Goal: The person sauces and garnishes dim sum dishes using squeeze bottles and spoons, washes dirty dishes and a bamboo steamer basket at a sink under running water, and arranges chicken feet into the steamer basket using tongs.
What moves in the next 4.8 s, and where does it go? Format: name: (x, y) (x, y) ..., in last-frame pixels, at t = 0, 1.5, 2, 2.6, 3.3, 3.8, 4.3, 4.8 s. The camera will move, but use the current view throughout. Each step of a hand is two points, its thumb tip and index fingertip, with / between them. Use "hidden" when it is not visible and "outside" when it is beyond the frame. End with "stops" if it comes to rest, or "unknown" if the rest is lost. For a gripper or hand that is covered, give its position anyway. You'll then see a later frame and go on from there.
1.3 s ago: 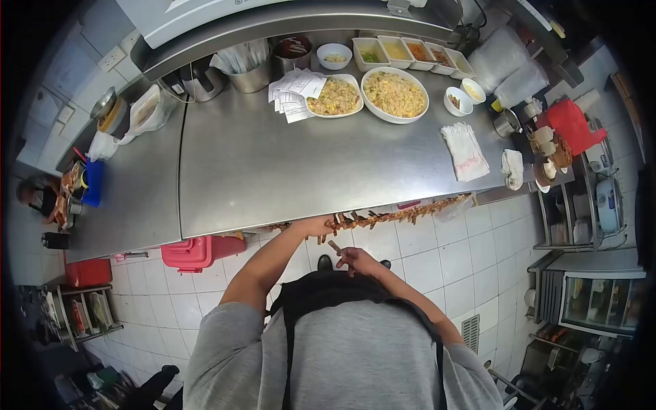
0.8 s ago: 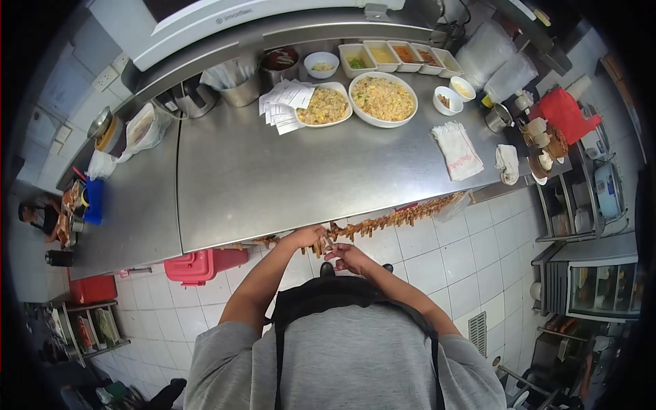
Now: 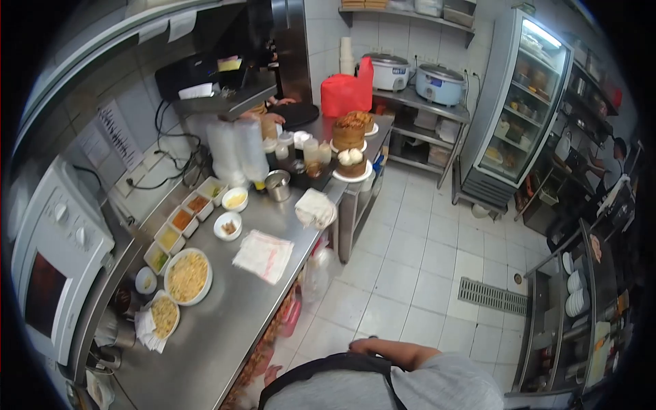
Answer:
slim squeeze bottle of reddish-brown sauce: hidden (282, 157) (282, 157) (282, 157) (282, 157) (301, 118) (322, 82) (362, 111)
left hand: (273, 370)/(263, 364) (361, 251)/(358, 259) (367, 231)/(365, 240) unknown
right hand: (346, 359)/(352, 357) (393, 200)/(391, 201) (357, 160)/(353, 163) unknown

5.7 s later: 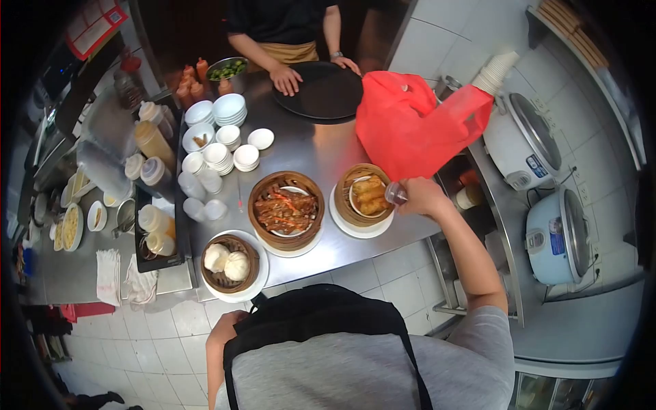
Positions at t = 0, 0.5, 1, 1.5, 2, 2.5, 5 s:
slim squeeze bottle of reddish-brown sauce: (397, 193) (406, 196) (343, 227) (346, 161) (343, 136) (328, 172) (155, 196)
bamboo steamer of chicken feet: (286, 207) (286, 207) (286, 207) (285, 148) (301, 139) (300, 145) (300, 145)
left hand: (250, 324)/(251, 315) (238, 219)/(235, 192) (275, 248)/(241, 184) (276, 187)/(236, 122) (298, 162)/(266, 120) (240, 181)/(222, 149) unknown
right hand: (402, 210)/(402, 191) (408, 217)/(407, 198) (333, 219)/(326, 202) (334, 146)/(327, 140) (330, 123)/(327, 123) (331, 179)/(323, 166) (141, 200)/(152, 172)

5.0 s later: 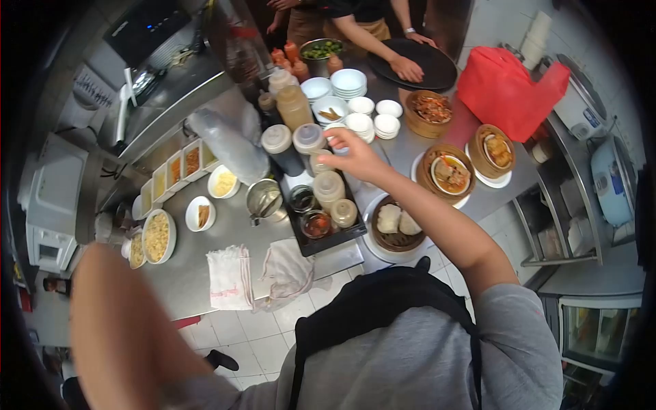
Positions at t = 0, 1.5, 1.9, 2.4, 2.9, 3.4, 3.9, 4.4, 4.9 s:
metal tongs: (266, 206) (462, 137) (464, 162) (456, 159) (464, 168) (427, 148) (264, 200) stops
left hand: outside outside (553, 382)/(581, 355) (393, 266)/(388, 241) (399, 248)/(395, 229) (373, 264)/(371, 244) (323, 304)/(320, 285) (319, 238)/(287, 214) (317, 236)/(289, 199)
right hand: (320, 164)/(325, 135) (483, 157)/(464, 148) (472, 167)/(477, 178) (466, 162)/(470, 169) (476, 172)/(478, 174) (446, 161)/(439, 150) (269, 190)/(269, 188) (319, 241)/(327, 235) (323, 234)/(324, 227)

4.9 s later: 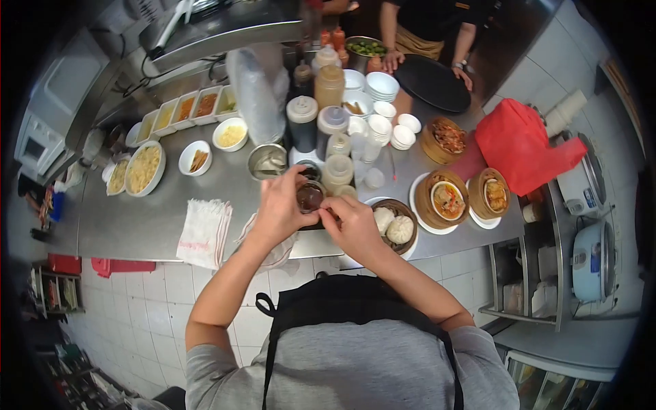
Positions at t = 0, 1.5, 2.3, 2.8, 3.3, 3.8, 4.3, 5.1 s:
small glass jar of chili oil: (310, 197) (443, 174) (446, 174) (452, 145) (434, 142) (436, 148) (423, 163) (314, 202)
small metal spoon: (319, 206) (468, 176) (480, 177) (472, 147) (473, 134) (474, 119) (461, 147) hidden
left hand: (316, 212)/(304, 167) (452, 187)/(457, 151) (454, 185)/(461, 151) (463, 155)/(463, 122) (445, 146)/(441, 115) (449, 154)/(444, 118) (444, 174)/(437, 103) (327, 214)/(309, 180)
right hand: (324, 212)/(327, 205) (487, 178)/(484, 184) (494, 178)/(491, 181) (485, 144)/(483, 149) (487, 129)/(487, 132) (494, 121)/(491, 125) (476, 156)/(470, 129) (382, 148)/(378, 142)

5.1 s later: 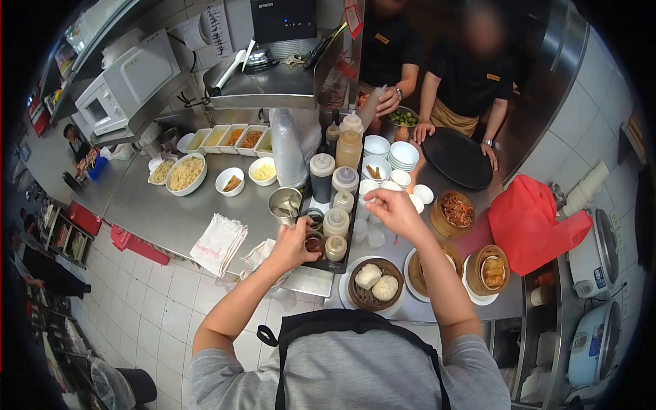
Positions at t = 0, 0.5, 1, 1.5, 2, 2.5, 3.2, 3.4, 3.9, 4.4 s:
wide squeeze bottle of dark sauce: (322, 176) (323, 171) (316, 165) (455, 212) (489, 222) (487, 220) (470, 280) (474, 280) (428, 198) (306, 167)
left hand: (318, 255)/(310, 223) (329, 180)/(313, 147) (335, 180)/(312, 145) (441, 158)/(413, 85) (366, 52)/(346, 27) (358, 55)/(350, 32) (356, 59)/(353, 39) (355, 61)/(351, 40) (226, 163)/(210, 147) (233, 253)/(214, 235)
right hand: (370, 208)/(370, 202) (431, 250)/(431, 246) (437, 243)/(438, 231) (447, 223)/(459, 187) (488, 235)/(492, 213) (489, 234)/(492, 212) (475, 296)/(475, 268) (479, 298)/(480, 270) (419, 214)/(431, 173) (291, 182)/(302, 143)

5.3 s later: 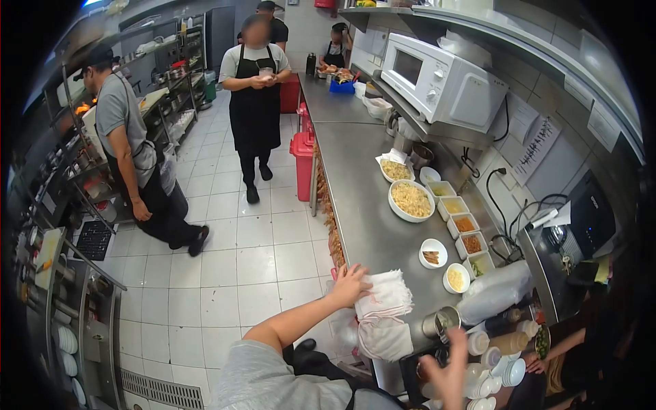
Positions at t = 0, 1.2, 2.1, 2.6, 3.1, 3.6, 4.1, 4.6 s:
green herb sprig: hidden hidden (444, 180) (456, 191) (448, 204) (442, 227) (452, 249) outside
folded white towel with red print: (382, 295) (396, 287) stops
left hand: (368, 295)/(369, 286) (440, 191)/(439, 193) (451, 175)/(450, 175) (456, 186)/(456, 191) (454, 199)/(452, 201) (453, 214)/(453, 213) (451, 194)/(454, 185) (415, 209)/(422, 204)
right hand: (423, 363)/(452, 332) (392, 282)/(397, 279) (392, 280)/(400, 276) (457, 219)/(458, 213) (459, 203)/(458, 204) (445, 228)/(447, 230) (458, 252)/(455, 252) outside

